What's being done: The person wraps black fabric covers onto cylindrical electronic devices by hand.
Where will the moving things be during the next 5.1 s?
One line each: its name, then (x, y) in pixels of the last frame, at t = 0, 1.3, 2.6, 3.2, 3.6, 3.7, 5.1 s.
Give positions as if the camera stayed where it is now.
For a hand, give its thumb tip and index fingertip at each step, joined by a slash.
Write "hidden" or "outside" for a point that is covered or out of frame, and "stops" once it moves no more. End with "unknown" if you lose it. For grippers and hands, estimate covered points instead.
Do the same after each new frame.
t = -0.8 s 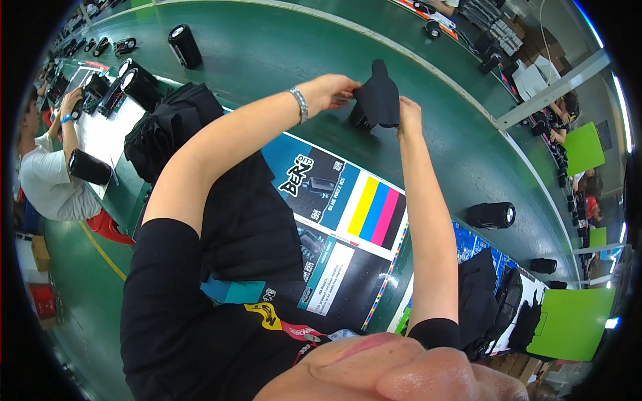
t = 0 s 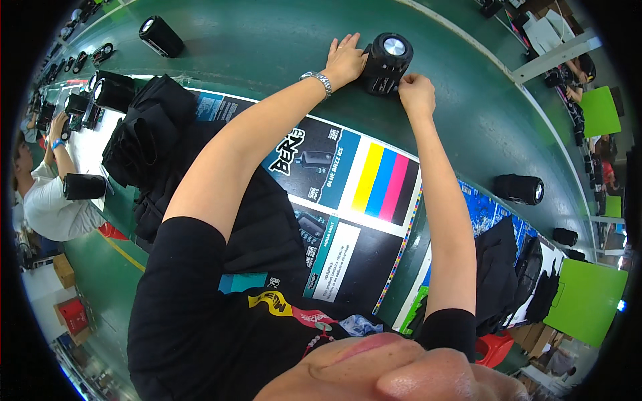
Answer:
black fabric cover: (379, 70) (438, 71) (460, 101) (445, 117) (494, 187) stops
black cylindrical speaker: (386, 64) (423, 90) (453, 108) (451, 111) (498, 188) stops
left hand: (366, 53)/(362, 54) (414, 49)/(409, 29) (449, 50)/(462, 73) (431, 68)/(436, 87) (252, 89)/(272, 77) (225, 122)/(243, 105) (282, 141)/(303, 142)
right hand: (400, 76)/(403, 79) (390, 94)/(429, 78) (481, 72)/(449, 62) (462, 98)/(451, 94) (359, 145)/(370, 131) (298, 198)/(306, 156) (344, 149)/(344, 147)

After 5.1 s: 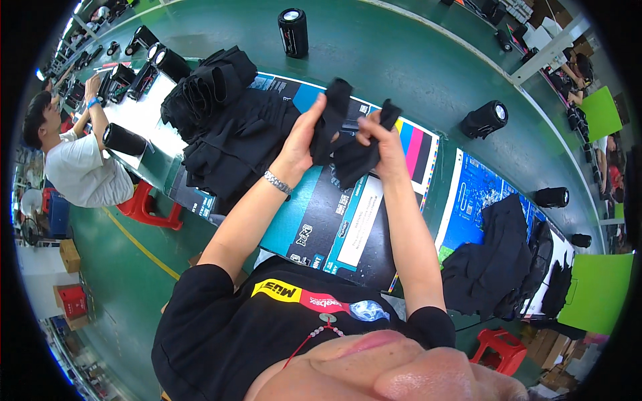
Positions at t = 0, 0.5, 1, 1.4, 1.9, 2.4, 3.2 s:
black fabric cover: (331, 118) (355, 120) (346, 109) (328, 89) (320, 82) (344, 73) (361, 43)
black fabric cover: (361, 155) (342, 170) (357, 154) (334, 169) (340, 157) (370, 117) (381, 78)
left hand: (322, 103)/(338, 107) (336, 107)/(320, 97) (329, 88)/(339, 89) (327, 67)/(336, 72) (311, 49)/(329, 55) (326, 45)/(333, 50) (348, 34)/(348, 37)
right hand: (369, 117)/(369, 117) (346, 120)/(341, 116) (364, 105)/(366, 107) (336, 108)/(330, 106) (335, 91)/(331, 89) (367, 62)/(368, 64) (377, 38)/(378, 43)

